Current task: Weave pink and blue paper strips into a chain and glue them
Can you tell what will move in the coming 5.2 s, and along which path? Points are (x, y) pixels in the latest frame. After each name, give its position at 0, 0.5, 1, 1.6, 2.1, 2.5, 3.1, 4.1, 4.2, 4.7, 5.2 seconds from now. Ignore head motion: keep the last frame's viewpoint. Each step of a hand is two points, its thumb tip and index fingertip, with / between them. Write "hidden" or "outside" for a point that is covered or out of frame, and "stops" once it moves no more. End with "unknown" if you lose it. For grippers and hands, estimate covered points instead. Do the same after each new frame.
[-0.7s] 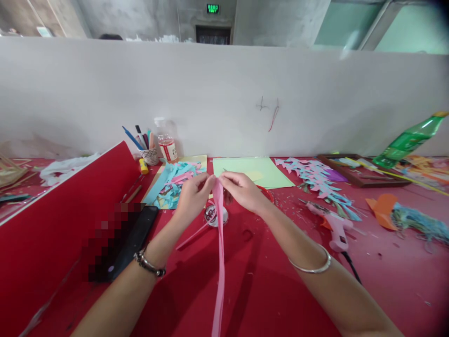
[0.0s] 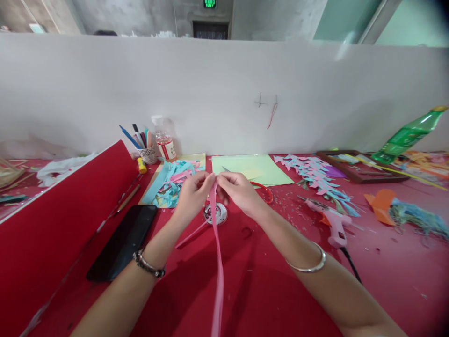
folded pink paper strip: (220, 257) (209, 255) (212, 248) (205, 243) (213, 239) (216, 234) (217, 233) (222, 229) (220, 219) (221, 217) (220, 190)

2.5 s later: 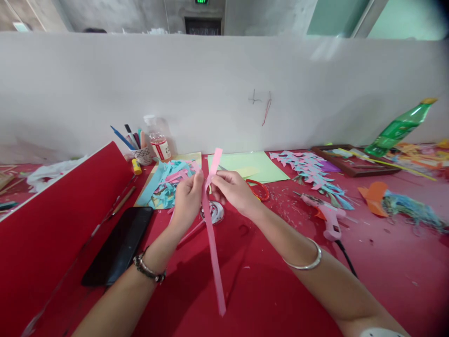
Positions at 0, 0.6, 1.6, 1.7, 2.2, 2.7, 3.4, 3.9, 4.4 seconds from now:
folded pink paper strip: (211, 234) (212, 233) (218, 228) (215, 218) (216, 217) (214, 189) (213, 203) (209, 196) (205, 205)
left hand: (203, 172)/(207, 193) (200, 172)/(202, 190) (209, 176)/(206, 192) (206, 174)/(205, 191) (207, 176)/(207, 190) (208, 174)/(209, 189) (209, 175)/(207, 188) (204, 171)/(203, 187) (201, 172)/(197, 191)

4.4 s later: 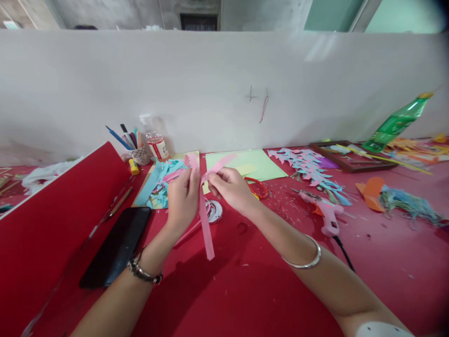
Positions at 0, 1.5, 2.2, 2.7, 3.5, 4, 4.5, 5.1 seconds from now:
folded pink paper strip: (202, 204) (206, 183) (202, 188) (207, 175) (204, 177) (203, 173) (202, 182) (206, 173)
left hand: (197, 171)/(194, 190) (202, 170)/(203, 187) (199, 172)/(195, 191) (205, 173)/(205, 188) (205, 174)/(203, 190) (202, 173)/(199, 191) (197, 171)/(194, 191) (196, 172)/(194, 196)

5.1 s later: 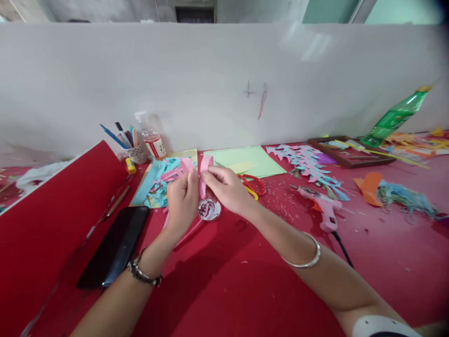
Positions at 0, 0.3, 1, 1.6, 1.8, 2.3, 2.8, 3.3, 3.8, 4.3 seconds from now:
folded pink paper strip: (203, 170) (201, 168) (207, 166) (204, 170) (210, 173) (244, 178) (223, 193) (204, 212) (185, 226) (220, 184)
long pink paper strip: (166, 221) (166, 221) (166, 221) (166, 221) (166, 221) (166, 221) (166, 221) (166, 221) (142, 278) (136, 252)
thin pink paper offcut: (188, 233) (188, 233) (188, 233) (188, 233) (188, 233) (188, 233) (188, 233) (188, 233) (183, 243) (192, 243)
left hand: (193, 170)/(191, 195) (199, 171)/(199, 191) (188, 167)/(193, 189) (203, 173)/(200, 188) (208, 178)/(207, 191) (232, 194)/(228, 216) (220, 255)/(230, 244) (189, 239)/(187, 227) (167, 221)/(167, 223) (159, 211)/(155, 212)
right hand: (203, 174)/(211, 189) (206, 166)/(213, 184) (207, 170)/(213, 187) (204, 188)/(214, 194) (209, 168)/(209, 177) (240, 131)/(242, 145) (217, 150)/(218, 157) (194, 183)/(191, 191) (199, 229)/(194, 231) (207, 179)/(204, 195)

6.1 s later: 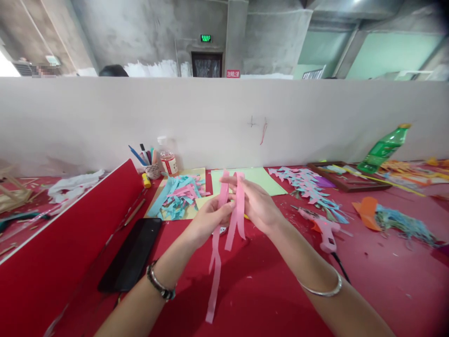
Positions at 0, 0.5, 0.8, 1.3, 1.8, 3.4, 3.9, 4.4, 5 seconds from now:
folded pink paper strip: (239, 201) (232, 207) (224, 206) (221, 197) (238, 200) (177, 248) (173, 255) stops
long pink paper strip: (217, 248) (203, 247) (197, 246) (189, 251) (178, 248) (160, 278) stops
thin pink paper offcut: (214, 245) (208, 227) (202, 229) (203, 220) (184, 229) (199, 218) (172, 190) (158, 176) (140, 211)
left hand: (234, 200)/(233, 206) (233, 203)/(222, 215) (224, 198)/(218, 210) (219, 198)/(213, 206) (190, 193)/(180, 208) (195, 193)/(207, 195) unknown
right hand: (239, 176)/(222, 179) (227, 190)/(219, 188) (228, 191)/(229, 202) (228, 185)/(224, 196) (236, 186)/(237, 192) (206, 230)/(208, 236) (212, 237)/(208, 241) (215, 242)/(208, 243) (195, 250)/(186, 239)

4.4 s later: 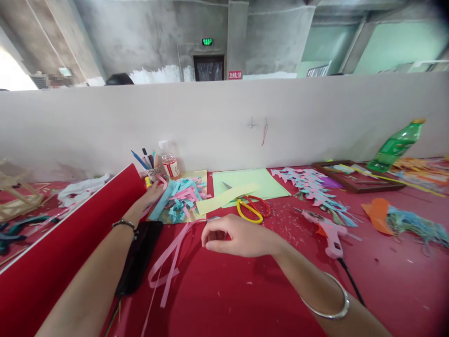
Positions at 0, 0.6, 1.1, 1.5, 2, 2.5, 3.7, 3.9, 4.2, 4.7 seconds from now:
folded pink paper strip: (172, 257) (172, 257) (166, 261) (166, 256) (171, 255) (165, 268) stops
long pink paper strip: (156, 281) (156, 281) (144, 306) (166, 285) (176, 276) (167, 278) stops
thin pink paper offcut: (160, 180) (143, 215) stops
wide yellow paper strip: (226, 198) (226, 198) (226, 198) (226, 198) (226, 198) (226, 199) (226, 254) (251, 271) (246, 281) (241, 278)
left hand: (166, 185)/(166, 182) (171, 263)/(162, 257) (170, 245)/(163, 255) (162, 243)/(167, 229) (168, 261)/(172, 247) (179, 285)/(194, 264) (218, 289)/(229, 262) (222, 288)/(238, 272) (219, 297)/(224, 294) (218, 286)/(214, 290)
right hand: (212, 248)/(205, 249) (194, 254)/(185, 244) (190, 242)/(184, 236) (197, 224)/(195, 225) (203, 210)/(204, 212) (233, 200)/(225, 197) (244, 244)/(237, 246) (246, 270)/(244, 274) (248, 296)/(241, 291) (245, 280)/(251, 285)

